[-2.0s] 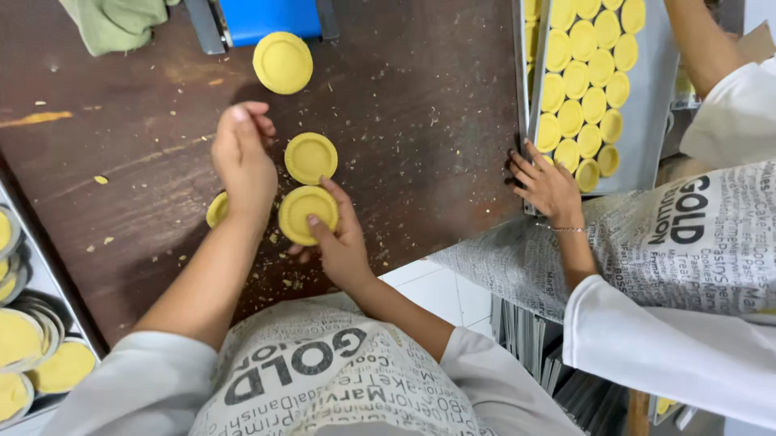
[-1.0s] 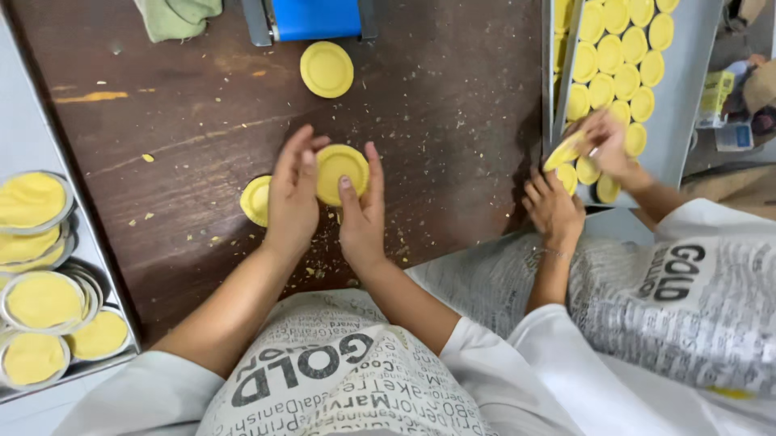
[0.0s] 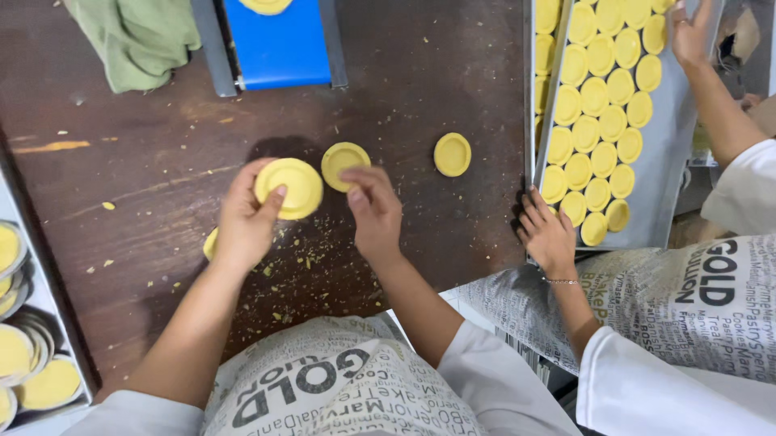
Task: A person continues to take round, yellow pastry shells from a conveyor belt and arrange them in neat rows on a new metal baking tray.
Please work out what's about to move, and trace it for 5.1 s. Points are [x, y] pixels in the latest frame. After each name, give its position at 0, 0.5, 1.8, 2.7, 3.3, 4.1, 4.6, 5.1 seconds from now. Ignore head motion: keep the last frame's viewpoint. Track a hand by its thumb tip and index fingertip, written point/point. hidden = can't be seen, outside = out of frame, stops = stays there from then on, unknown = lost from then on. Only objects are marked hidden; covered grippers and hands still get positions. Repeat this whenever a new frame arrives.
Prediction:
yellow pastry shell: [346, 165] [346, 165] [311, 237] [414, 149] [454, 115] stops
yellow pastry shell: [289, 188] [269, 245] [645, 216] [645, 216] [645, 216] hidden hidden hidden
yellow pastry shell: [267, 4] [267, 4] [267, 4] [267, 4] [267, 4] [267, 4] [335, 216] [279, 261]
yellow pastry shell: hidden hidden [274, 58] [313, 104] [300, 251] [317, 235] [449, 155] [449, 155]
left hand: [279, 196]/[270, 167] [190, 195]/[179, 154] [282, 214]/[287, 163] [309, 128]/[285, 108] [279, 205]/[311, 197] [251, 153]/[287, 157] [328, 213]/[327, 195] [221, 216]/[231, 176]
right hand: [353, 193]/[340, 182] [290, 245]/[308, 203] [339, 201]/[340, 171] [411, 175]/[443, 162] [329, 220]/[315, 188] [323, 236]/[334, 201] [392, 195]/[371, 171] [310, 248]/[342, 209]

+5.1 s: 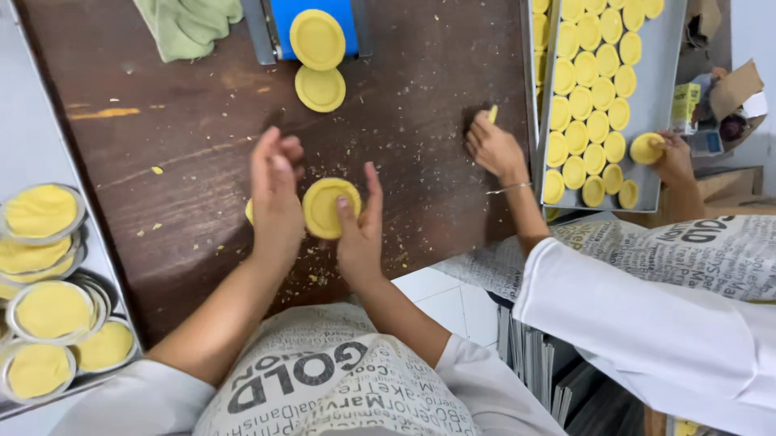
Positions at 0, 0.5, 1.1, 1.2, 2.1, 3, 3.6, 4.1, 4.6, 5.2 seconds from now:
yellow pastry shell: [331, 207] [348, 204] [480, 103] [480, 103] [480, 103] hidden hidden hidden hidden hidden
yellow pastry shell: [318, 39] [318, 39] [350, 169] [365, 175] [346, 215] [523, 96] hidden hidden hidden hidden
yellow pastry shell: hidden hidden outside outside outside [374, 200] [337, 225] [445, 136] [472, 111] [472, 111]
yellow pastry shell: hidden hidden hidden hidden hidden [320, 62] [320, 62] [318, 90] [328, 197] [355, 220]
left hand: [275, 168]/[275, 137] [299, 103]/[301, 96] [337, 180]/[329, 174] [347, 183]/[338, 158] [333, 164]/[357, 171] [312, 167]/[351, 176] [340, 207]/[352, 194] [317, 110]/[295, 89] [286, 152]/[327, 159] [349, 200]/[364, 187]
right hand: [348, 207]/[374, 171] [347, 217]/[350, 190] [397, 181]/[391, 166] [421, 155]/[399, 146] [334, 203]/[342, 163] [362, 203]/[340, 170] [352, 176]/[329, 165] [439, 165]/[473, 154] [340, 195]/[308, 164] [402, 175]/[363, 161]

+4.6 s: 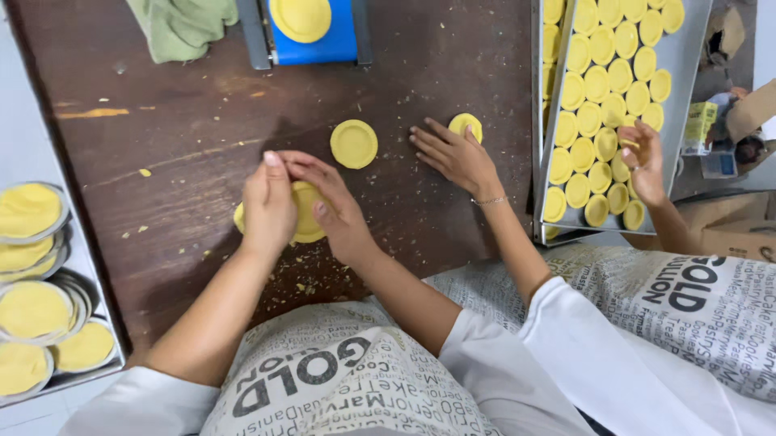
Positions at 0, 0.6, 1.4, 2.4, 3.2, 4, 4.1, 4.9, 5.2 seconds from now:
yellow pastry shell: [306, 212] [336, 234] [497, 100] [497, 100] hidden hidden hidden hidden hidden
yellow pastry shell: [301, 15] [301, 15] [326, 140] [302, 248] [673, 167] [673, 167] [673, 167] hidden hidden
yellow pastry shell: hidden hidden [300, 14] [300, 14] [328, 203] [315, 218] [330, 204] [447, 108] hidden
yellow pastry shell: hidden hidden hidden hidden [298, 88] [298, 88] [298, 88] [332, 236] [286, 228]
left hand: [269, 157]/[314, 165] [335, 209]/[351, 196] [293, 155]/[282, 144] [256, 170]/[287, 154] [294, 178]/[322, 167] [266, 142]/[299, 145] [273, 93]/[268, 91] [299, 218]/[309, 169] [281, 203]/[276, 173]
right hand: [321, 208]/[292, 172] [388, 190]/[350, 171] [411, 156]/[398, 144] [309, 242]/[319, 196] [335, 192]/[325, 160] [317, 226]/[333, 188] [337, 215]/[346, 181] [347, 197]/[346, 169] [300, 231]/[322, 192]

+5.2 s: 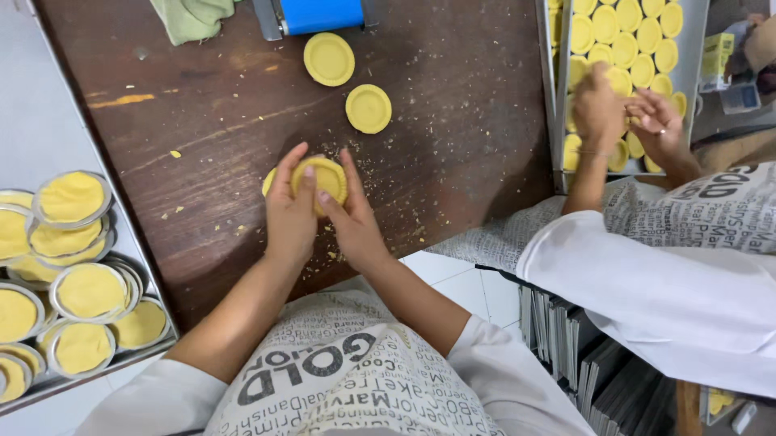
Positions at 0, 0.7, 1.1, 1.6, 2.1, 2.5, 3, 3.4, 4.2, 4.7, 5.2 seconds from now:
yellow pastry shell: [319, 184] [460, 79] [715, 1] [715, 1] [715, 1] [715, 1] hidden hidden hidden hidden hidden
yellow pastry shell: [329, 58] [320, 72] [372, 167] [342, 188] [350, 178] [469, 70] [469, 70] [469, 70] [469, 70] [469, 70] hidden
yellow pastry shell: hidden [326, 55] [326, 55] [326, 55] [326, 55] [301, 103] [352, 173] [313, 177] [453, 45] [453, 45] hidden
yellow pastry shell: hidden hidden hidden hidden hidden [318, 61] [318, 61] [318, 61] [321, 141] [351, 194] [362, 197]
left hand: [306, 174]/[298, 147] [317, 97]/[294, 70] [360, 172]/[361, 157] [274, 147]/[275, 118] [274, 100]/[301, 97] [293, 124]/[282, 120] [318, 164]/[325, 113] [301, 175]/[297, 150] [317, 157]/[304, 148] [314, 169]/[292, 118] [348, 160]/[364, 169]
right hand: [329, 197]/[343, 159] [449, 118]/[473, 97] [432, 122]/[384, 105] [357, 192]/[379, 153] [355, 191]/[372, 152] [438, 130]/[457, 109] [373, 135]/[357, 106] [346, 186]/[346, 150] [422, 121]/[433, 99] [359, 182]/[365, 147] [359, 153]/[344, 130]

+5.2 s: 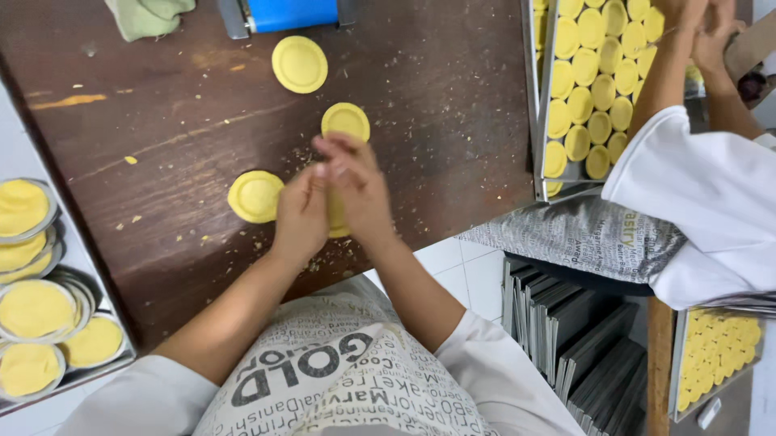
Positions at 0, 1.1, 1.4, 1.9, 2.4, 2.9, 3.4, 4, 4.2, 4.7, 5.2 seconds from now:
yellow pastry shell: [337, 216] [471, 74] [471, 74] hidden hidden hidden hidden hidden hidden hidden hidden
yellow pastry shell: [299, 64] [333, 203] [312, 190] [386, 155] [446, 106] stops
yellow pastry shell: hidden [310, 76] [310, 76] [320, 80] [387, 177] [327, 180] [362, 160] [454, 55] stops
yellow pastry shell: hidden hidden hidden [335, 41] [335, 41] [335, 41] [329, 67] [356, 177] [349, 210] [333, 217] [416, 56]
yellow pastry shell: hidden hidden hidden hidden hidden hidden [327, 67] [327, 67] [327, 67] [327, 67] [335, 139]
left hand: [325, 173]/[343, 182] [304, 188]/[322, 131] [282, 183]/[281, 152] [320, 104]/[291, 81] [370, 166]/[384, 162] [279, 151]/[294, 127] [332, 97]/[289, 59] [304, 161]/[334, 168] [322, 197]/[307, 145] [311, 169]/[336, 181] [330, 146]/[320, 142]
right hand: [336, 169]/[320, 143] [355, 162]/[344, 126] [323, 211]/[361, 169] [394, 166]/[406, 140] [402, 138]/[366, 124] [345, 190]/[372, 154] [371, 169]/[382, 137] [339, 181]/[329, 148] [335, 201]/[339, 168] [322, 203]/[332, 168] [400, 124]/[423, 97]

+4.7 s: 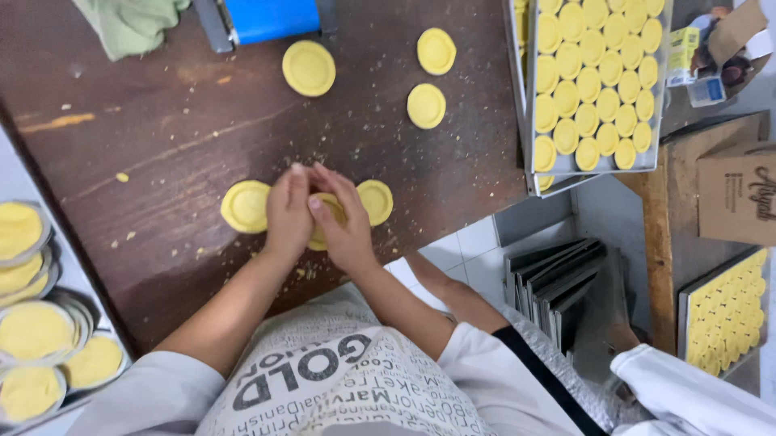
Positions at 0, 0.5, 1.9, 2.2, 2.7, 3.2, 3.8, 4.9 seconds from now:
yellow pastry shell: [324, 220] [399, 56] stops
yellow pastry shell: [308, 68] [323, 143] [355, 169] [400, 135] [400, 135] [400, 135] hidden hidden
yellow pastry shell: hidden [293, 66] [293, 66] [293, 66] [293, 66] [293, 66] [352, 168] [323, 227]
yellow pastry shell: hidden hidden [281, 43] [314, 85] [309, 194] [285, 203] [387, 121] [369, 95]
left hand: [299, 174]/[326, 185] [319, 150]/[309, 147] [262, 76]/[247, 64] [317, 104]/[300, 108] [236, 154]/[287, 136] [278, 190]/[275, 169] [346, 186]/[338, 171] [318, 199]/[336, 192]
right hand: [312, 207]/[320, 172] [387, 125]/[409, 97] [367, 177]/[382, 146] [388, 188]/[378, 174] [322, 176]/[289, 149] [319, 202]/[311, 174] [393, 137]/[410, 112] [337, 175]/[307, 154]

